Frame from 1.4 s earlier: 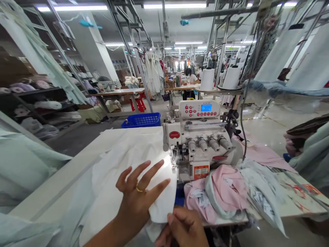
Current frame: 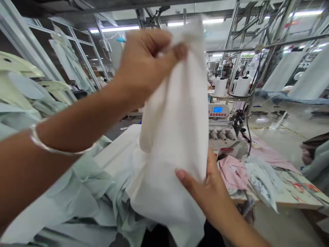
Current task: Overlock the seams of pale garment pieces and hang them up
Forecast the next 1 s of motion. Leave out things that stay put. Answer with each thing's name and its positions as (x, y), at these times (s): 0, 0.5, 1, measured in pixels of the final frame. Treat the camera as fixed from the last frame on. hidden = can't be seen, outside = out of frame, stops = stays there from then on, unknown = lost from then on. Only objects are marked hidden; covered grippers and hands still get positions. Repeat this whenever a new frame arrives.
pale white garment piece: (174, 141) (142, 219) outside

